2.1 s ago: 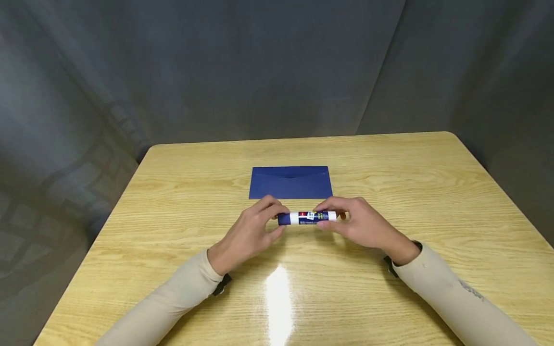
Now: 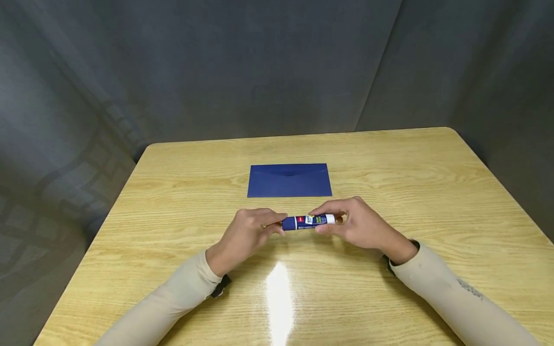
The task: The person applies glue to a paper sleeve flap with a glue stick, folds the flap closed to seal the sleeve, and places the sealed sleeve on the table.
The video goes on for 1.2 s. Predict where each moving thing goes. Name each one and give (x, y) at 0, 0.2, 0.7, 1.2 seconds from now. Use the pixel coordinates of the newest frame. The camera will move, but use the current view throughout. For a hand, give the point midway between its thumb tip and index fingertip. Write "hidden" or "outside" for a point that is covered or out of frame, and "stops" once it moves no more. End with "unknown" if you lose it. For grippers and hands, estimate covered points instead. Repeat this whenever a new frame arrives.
dark blue glue stick cap: (289, 224) (289, 224) (287, 221) (293, 212)
left hand: (290, 228) (290, 227) (287, 223) (281, 217)
right hand: (316, 227) (316, 228) (314, 226) (321, 215)

